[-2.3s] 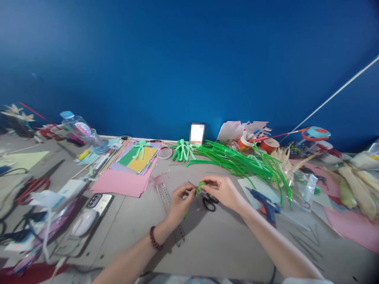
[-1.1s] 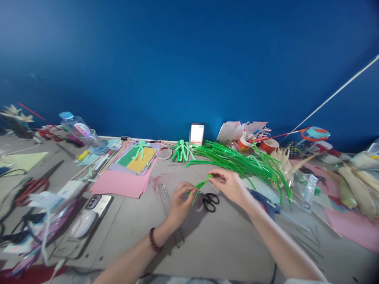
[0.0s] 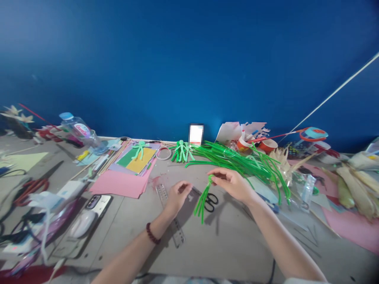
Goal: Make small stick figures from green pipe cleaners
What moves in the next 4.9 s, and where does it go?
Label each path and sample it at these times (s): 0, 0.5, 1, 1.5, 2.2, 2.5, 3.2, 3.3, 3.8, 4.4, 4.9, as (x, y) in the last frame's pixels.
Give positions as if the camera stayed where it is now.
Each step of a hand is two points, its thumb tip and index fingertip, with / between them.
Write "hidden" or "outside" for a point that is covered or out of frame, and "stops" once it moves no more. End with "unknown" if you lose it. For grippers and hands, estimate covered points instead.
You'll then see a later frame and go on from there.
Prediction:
green pipe cleaner figure with looped head: (204, 196) (197, 200) (195, 200) (196, 193) (194, 189) (192, 188) (200, 184) (201, 183) (220, 171) (214, 186) (199, 174)
left hand: (192, 184)/(190, 188) (202, 195)/(202, 195) (199, 191)/(202, 201) (201, 194)/(202, 197) (192, 191)/(194, 191) (191, 190)/(193, 189) (195, 190)/(197, 185) (193, 190)/(194, 185) (155, 191)/(159, 193) (197, 184)/(200, 178) (202, 174)/(205, 178)
right hand: (212, 179)/(208, 176) (202, 185)/(205, 185) (204, 182)/(199, 182) (203, 183)/(200, 183) (205, 179)/(202, 179) (201, 193)/(200, 195) (202, 181)/(202, 180) (205, 178)/(205, 178) (230, 162)/(227, 160) (219, 172)/(222, 170) (216, 165)/(212, 164)

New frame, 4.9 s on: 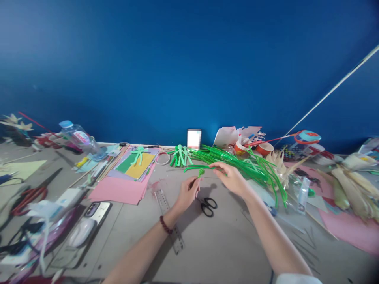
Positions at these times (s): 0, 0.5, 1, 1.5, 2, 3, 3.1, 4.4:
left hand: (200, 179)/(203, 183) (196, 178)/(199, 183) (199, 177)/(199, 180) (198, 176)/(197, 180) (197, 176)/(196, 181) (197, 177)/(196, 181) (197, 177)/(196, 182) (194, 175)/(194, 178)
right hand: (214, 170)/(209, 169) (216, 169)/(214, 172) (206, 181)/(203, 181) (208, 178)/(202, 175) (203, 179)/(201, 177) (203, 178)/(201, 182) (203, 178)/(201, 182) (211, 171)/(206, 169)

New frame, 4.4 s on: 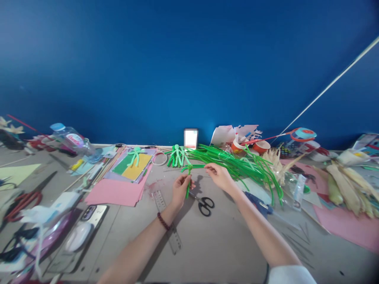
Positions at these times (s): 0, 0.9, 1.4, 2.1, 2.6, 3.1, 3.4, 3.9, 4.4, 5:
green pipe cleaner figure with looped head: (189, 182) (190, 180) (189, 181) (182, 182) stops
single long green pipe cleaner: hidden (221, 161) (220, 154) (220, 166) (212, 165) (223, 159) (240, 151) (260, 161) (241, 168) (239, 171)
left hand: (191, 176)/(191, 178) (193, 178)/(192, 180) (191, 177)/(190, 181) (183, 174)/(183, 177) (183, 173)/(183, 175) (181, 174)/(182, 176) (182, 175)/(183, 175) (178, 176)/(184, 171) (182, 175)/(185, 178) (183, 175)/(187, 178)
right hand: (208, 171)/(203, 170) (203, 160)/(203, 161) (204, 150)/(201, 151) (202, 171)/(199, 168) (193, 181)/(190, 180) (205, 171)/(202, 169) (227, 164)/(225, 161) (246, 163)/(245, 161) (235, 164)/(232, 161) (228, 167)/(228, 166)

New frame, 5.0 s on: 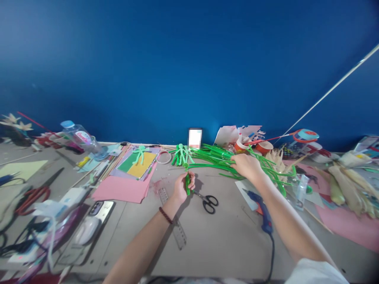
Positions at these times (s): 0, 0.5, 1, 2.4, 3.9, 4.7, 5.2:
green pipe cleaner figure with looped head: (188, 181) (188, 180) (192, 179) (192, 166) (192, 164) stops
single long green pipe cleaner: (243, 170) (243, 170) (228, 162) (233, 175) (234, 180) (232, 182) (226, 181)
left hand: (188, 173)/(192, 176) (188, 173)/(193, 176) (192, 173)/(196, 175) (197, 167)/(193, 166) (189, 165)/(190, 164) (189, 165)/(191, 161) (188, 164)/(187, 161)
right hand: (232, 166)/(231, 165) (240, 175)/(238, 175) (217, 159)/(218, 159) (203, 165)/(202, 167) (199, 166)/(198, 169) stops

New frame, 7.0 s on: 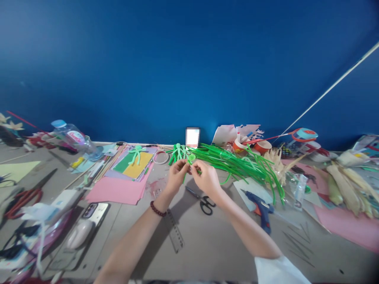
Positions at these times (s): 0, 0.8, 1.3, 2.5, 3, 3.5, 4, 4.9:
single long green pipe cleaner: (220, 181) (221, 184) (219, 187) (205, 162) (196, 173) (201, 166) (201, 165) (201, 158)
right hand: (194, 168)/(193, 173) (195, 166)/(193, 171) (192, 168)/(189, 170) (198, 161)/(199, 163) (187, 171)/(187, 174) (192, 165)/(194, 168) (194, 164)/(194, 166) (205, 156)/(204, 159)

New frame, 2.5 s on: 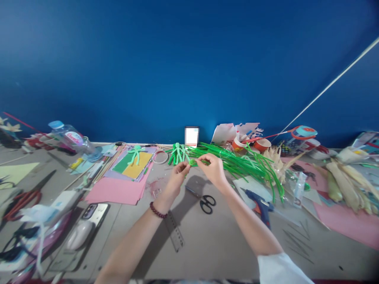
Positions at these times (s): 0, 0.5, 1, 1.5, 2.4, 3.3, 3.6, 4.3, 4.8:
green pipe cleaner figure with looped head: (189, 165) (183, 171) (184, 168) (184, 168) (186, 171) (180, 168) (183, 168) (192, 175) (192, 173)
single long green pipe cleaner: (204, 161) (195, 172) (200, 165) (200, 165) (200, 157) (203, 153) (196, 157) (199, 163) (199, 164)
left hand: (192, 165)/(189, 168) (186, 163)/(182, 165) (186, 161)/(184, 164) (185, 160)/(184, 161) (189, 162)/(189, 163) (183, 159)/(182, 161) (187, 160)/(185, 162) (196, 168)/(195, 169) (195, 167)/(196, 170)
right hand: (197, 160)/(198, 162) (186, 170)/(186, 173) (192, 164)/(193, 167) (193, 163)/(193, 165) (204, 155)/(203, 158) (216, 153)/(217, 148) (198, 162)/(195, 153) (196, 162)/(192, 157) (199, 160)/(194, 154)

